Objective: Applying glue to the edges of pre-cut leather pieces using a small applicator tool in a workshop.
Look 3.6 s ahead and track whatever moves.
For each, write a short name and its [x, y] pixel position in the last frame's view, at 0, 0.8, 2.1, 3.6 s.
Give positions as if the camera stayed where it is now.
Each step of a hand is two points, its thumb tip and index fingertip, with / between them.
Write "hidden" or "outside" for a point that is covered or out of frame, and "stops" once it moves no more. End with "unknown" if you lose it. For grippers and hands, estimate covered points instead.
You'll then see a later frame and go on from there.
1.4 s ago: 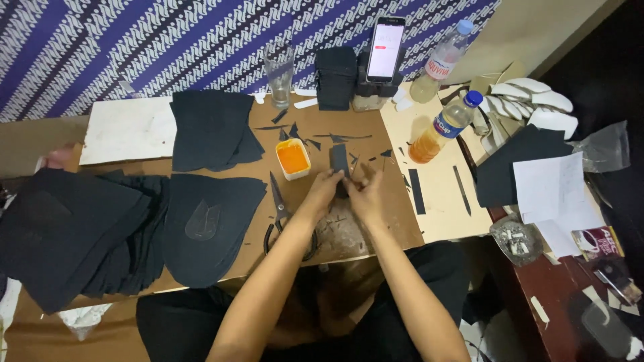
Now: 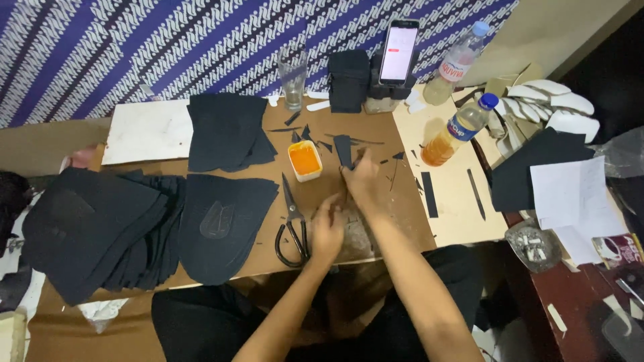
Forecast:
left hand: [336, 208]/[338, 193] [315, 217]/[314, 207] [351, 220]/[350, 207] [346, 228]/[343, 222]
right hand: [343, 170]/[359, 156] [349, 157]/[362, 150] [372, 219]/[390, 195] [375, 216]/[395, 195]

